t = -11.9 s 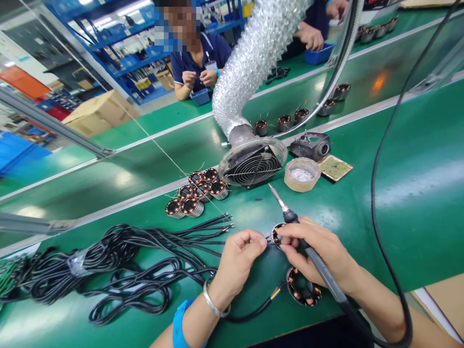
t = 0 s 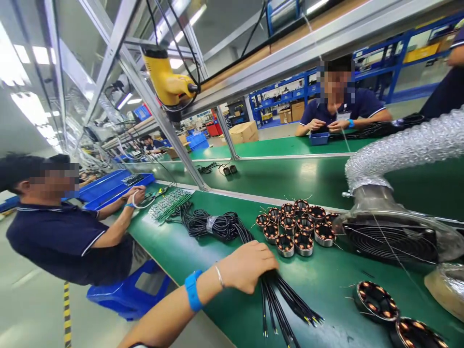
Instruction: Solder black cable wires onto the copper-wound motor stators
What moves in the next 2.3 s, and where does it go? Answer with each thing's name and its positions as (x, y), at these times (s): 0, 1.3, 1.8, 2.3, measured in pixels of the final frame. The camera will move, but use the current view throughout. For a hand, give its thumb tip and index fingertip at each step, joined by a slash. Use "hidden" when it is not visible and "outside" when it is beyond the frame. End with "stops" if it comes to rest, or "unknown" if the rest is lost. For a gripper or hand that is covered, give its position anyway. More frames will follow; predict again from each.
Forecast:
bundle of black cables: (225, 232) (166, 279) outside outside
clear plastic wrap: (211, 224) (221, 276) (220, 341) outside
left hand: (263, 281)/(282, 274) (33, 204)/(8, 222) (56, 230)/(75, 259) (95, 240)/(107, 254)

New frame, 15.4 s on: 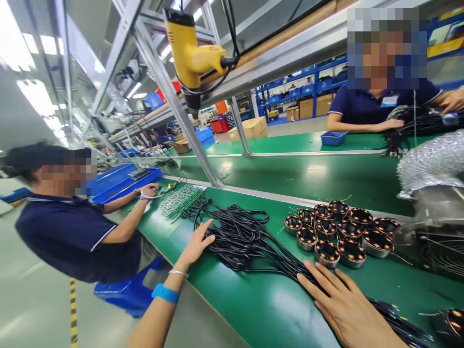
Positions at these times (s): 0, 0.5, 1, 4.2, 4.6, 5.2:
copper-wound motor stator: (451, 327) (451, 327) (451, 327) outside outside outside
thin solder wire: (415, 121) (415, 121) (415, 121) (415, 121) (418, 80) (365, 146)
left hand: (213, 235)/(212, 220) (206, 239)/(203, 230) outside/(356, 346) outside (414, 264)/(419, 272) (415, 293)/(435, 300)
right hand: (322, 296)/(298, 277) (340, 322)/(315, 308) outside outside unknown

